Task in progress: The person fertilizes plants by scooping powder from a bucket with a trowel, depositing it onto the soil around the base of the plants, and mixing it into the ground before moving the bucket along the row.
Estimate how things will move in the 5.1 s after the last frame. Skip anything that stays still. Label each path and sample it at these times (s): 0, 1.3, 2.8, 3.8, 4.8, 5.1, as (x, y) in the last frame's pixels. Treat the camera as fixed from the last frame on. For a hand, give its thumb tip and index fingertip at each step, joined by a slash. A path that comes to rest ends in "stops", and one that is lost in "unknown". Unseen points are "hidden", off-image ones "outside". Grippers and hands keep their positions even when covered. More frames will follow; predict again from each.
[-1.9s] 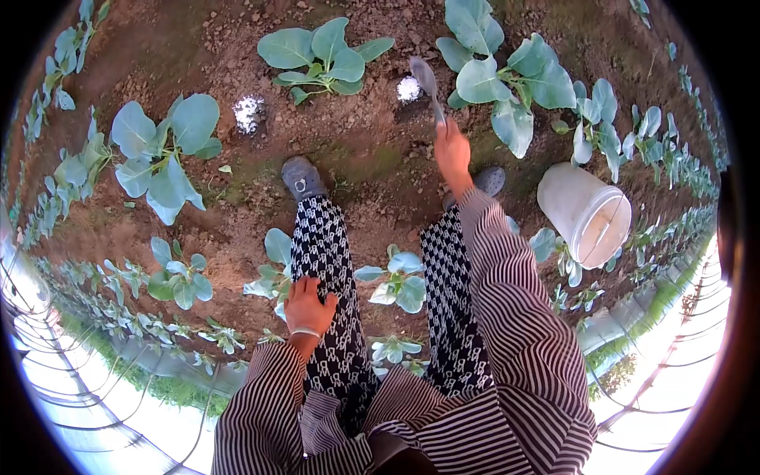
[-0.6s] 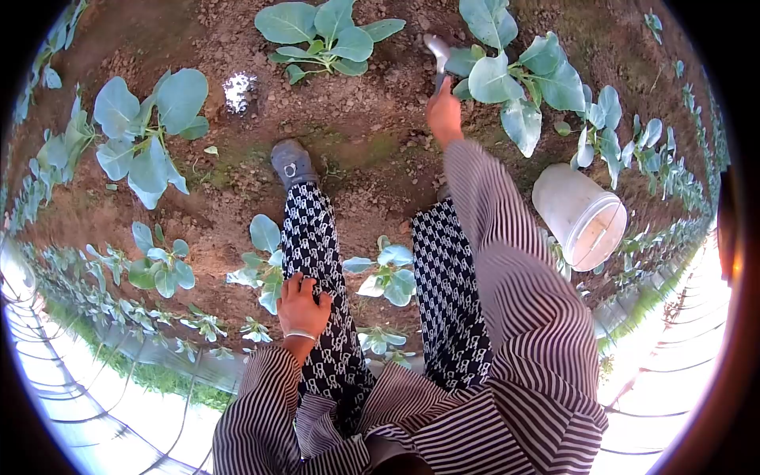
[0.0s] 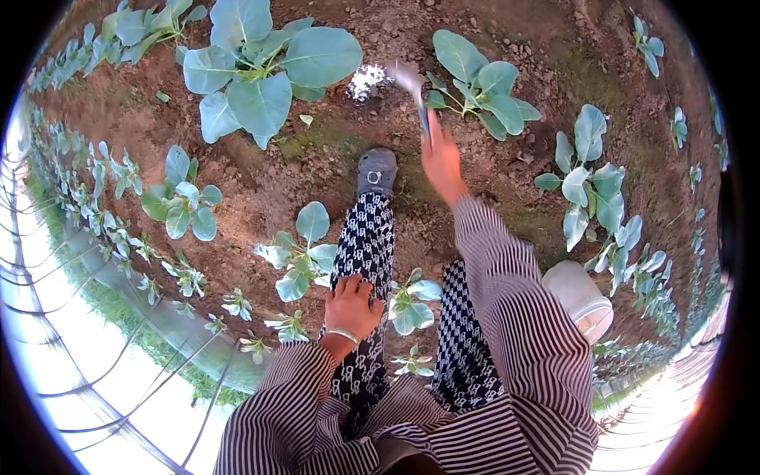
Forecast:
metal trowel with dark handle: (418, 99) (398, 82) (568, 291) (579, 304) (575, 332) (574, 270)
left hand: (375, 302)/(367, 288) (367, 297)/(359, 283) (455, 330)/(448, 318) (560, 331)/(562, 323) (559, 326)/(559, 318) (554, 326)/(554, 316)
right hand: (426, 139)/(435, 111) (393, 118)/(405, 94) (557, 313)/(552, 304) (574, 306)/(572, 304) (564, 352)/(562, 343) (565, 284)/(560, 282)

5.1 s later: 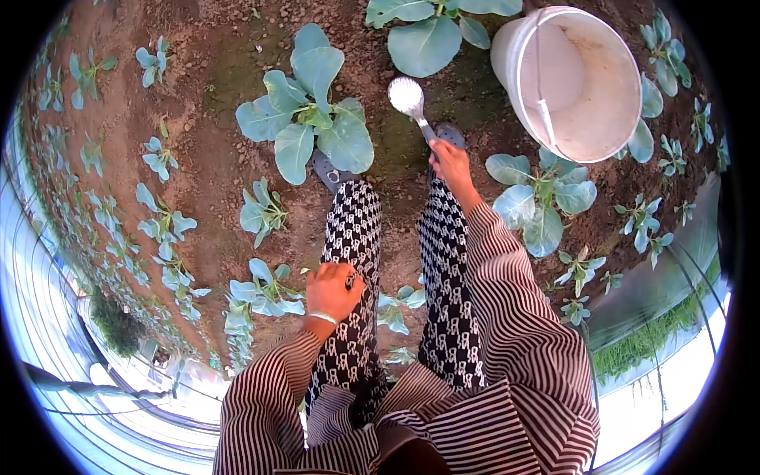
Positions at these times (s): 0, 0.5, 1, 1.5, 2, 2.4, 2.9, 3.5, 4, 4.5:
metal trowel with dark handle: (419, 118) (417, 110) (420, 125) outside outside outside (365, 35) (353, 57) (380, 65) (419, 83)
left hand: (358, 279)/(349, 272) (356, 281)/(350, 274) (358, 275)/(351, 271) (359, 271)/(352, 267) (366, 272)/(357, 268) (366, 272)/(356, 269) (360, 270)/(352, 266) (350, 277)/(345, 271) (342, 277)/(338, 271) (345, 274)/(342, 269)
right hand: (434, 142)/(429, 149) (430, 131)/(428, 133) (444, 153)/(440, 149) (543, 15)/(531, 24) outside outside (388, 68)/(394, 53) (382, 87)/(374, 62) (416, 96)/(395, 70) (426, 103)/(427, 73)

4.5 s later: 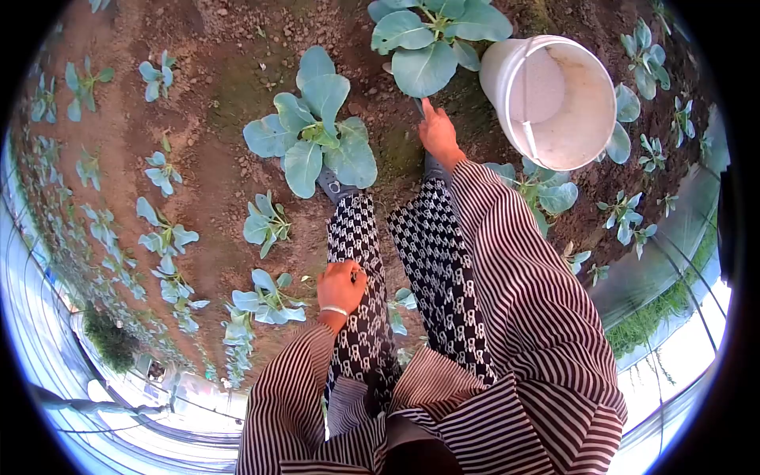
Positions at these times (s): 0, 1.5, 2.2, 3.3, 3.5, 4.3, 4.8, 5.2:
metal trowel with dark handle: (418, 104) (607, 123) (573, 7) (619, 39) (535, 6) hidden (709, 132) hidden
white plastic bucket: (550, 101) (594, 93) (605, 8) (445, 208) (405, 236) (524, 284) (594, 413) (568, 348)
left hand: (360, 274)/(356, 270) (665, 107)/(661, 121) unknown
right hand: (424, 123)/(425, 96) (618, 167)/(614, 168) (605, 52)/(594, 75) (635, 63)/(632, 71) (544, 18)/(548, 28) unknown

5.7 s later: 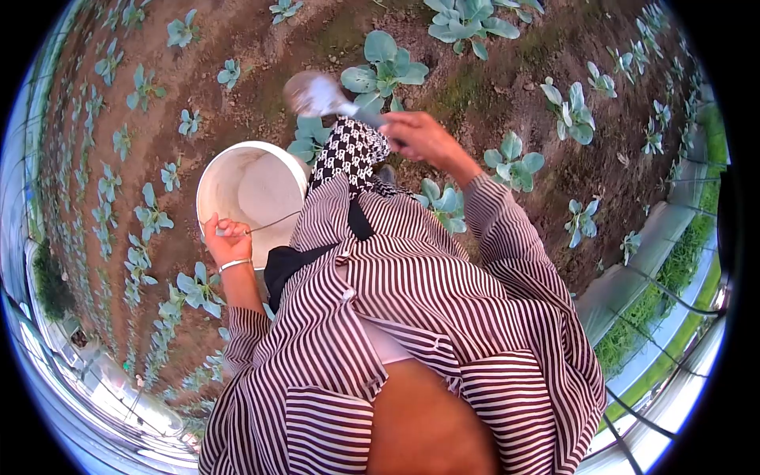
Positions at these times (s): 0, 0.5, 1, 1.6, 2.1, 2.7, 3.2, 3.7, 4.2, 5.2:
metal trowel with dark handle: (343, 107) (327, 96) (431, 28) (542, 35) (577, 46) (588, 60) (504, 51) (441, 65) (443, 70) (506, 48)
white plastic bucket: (253, 202) (282, 102) (436, 30) (561, 32) (556, 52) (555, 59) stops
left hand: (212, 212)/(216, 227) (258, 85)/(256, 106) (483, 10)/(476, 11) (609, 30)/(603, 25) (582, 50)/(579, 49) (497, 46)/(491, 38) (421, 101)/(403, 94) (409, 117)/(393, 111) (410, 119)/(395, 112) (422, 119)/(407, 112)
right hand: (387, 131)/(381, 124) (349, 102)/(361, 113) (427, 42)/(427, 50) (545, 44)/(542, 46) (580, 58)/(577, 59) (591, 75)/(589, 75) (520, 61)/(515, 62) (451, 73)/(449, 77) (452, 77)/(450, 81) (508, 53)/(506, 55)

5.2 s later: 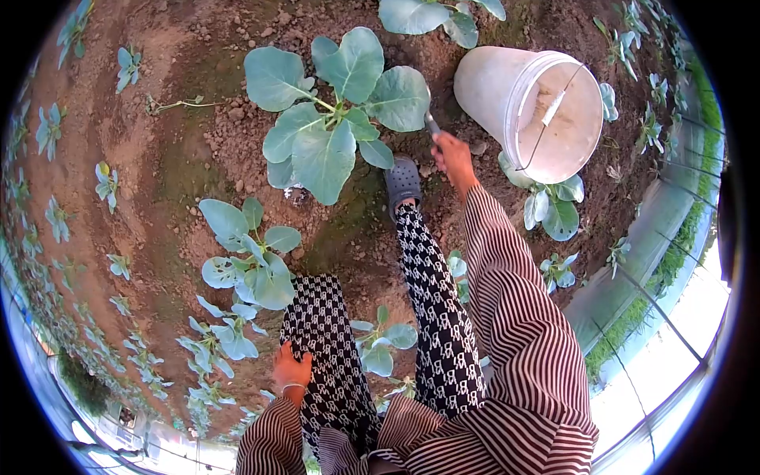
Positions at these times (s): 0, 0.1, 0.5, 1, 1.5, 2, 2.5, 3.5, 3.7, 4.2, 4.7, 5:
metal trowel with dark handle: (431, 122) (426, 109) (419, 80) (400, 68) (381, 44) (401, 38) (249, 187) (304, 192) (293, 209) (438, 97) (671, 56) (698, 107)
left hand: (306, 356)/(288, 344) (307, 355)/(289, 344) (308, 356)/(290, 345) (309, 353)/(294, 345) (306, 352)/(294, 345) (302, 356)/(290, 349) (299, 366)/(290, 359) (292, 366)/(284, 361) (312, 372)/(293, 358) (312, 385)/(297, 368) (255, 389)/(257, 372) (508, 317)/(489, 288)
right hand: (436, 137)/(432, 137) (427, 121)/(425, 124) (434, 109)/(439, 93) (407, 84)/(400, 62) (418, 85)/(405, 59) (400, 61)/(401, 34) (265, 203)/(262, 190) (316, 220)/(312, 193) (321, 236)/(308, 203) (514, 176)/(471, 149) (683, 105)/(669, 90) (700, 138)/(692, 126)

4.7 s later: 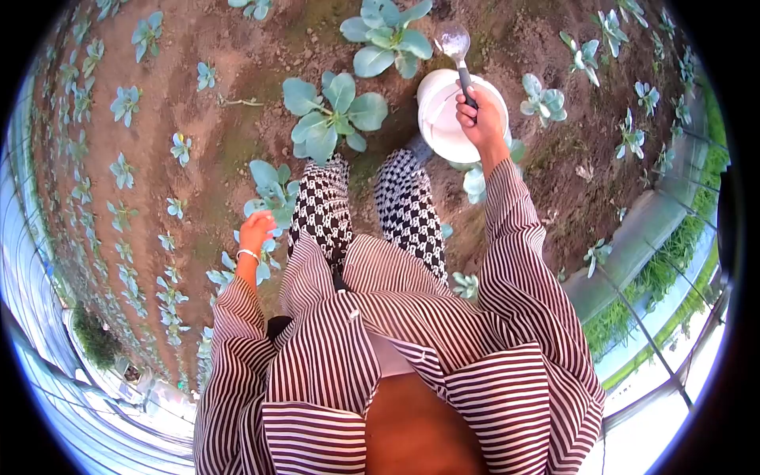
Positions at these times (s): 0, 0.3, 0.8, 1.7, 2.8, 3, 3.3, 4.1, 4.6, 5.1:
metal trowel with dark handle: (461, 65) (542, 85) (569, 147) (600, 87) (644, 13) outside outside outside outside outside
white plastic bucket: (460, 116) (460, 116) (460, 116) (491, 58) outside outside outside stops
left hand: (268, 218)/(271, 214) (340, 177)/(338, 170) (438, 120)/(430, 104) (516, 52)/(510, 54) outside outside outside (495, 46)/(493, 47) (513, 36)/(509, 34) (504, 32)/(500, 29)
right hand: (470, 91)/(460, 87) (545, 108)/(535, 102) (566, 169)/(558, 159) (606, 112)/(592, 99) (651, 25)/(642, 19) (639, 7)/(634, 6) outside outside outside outside

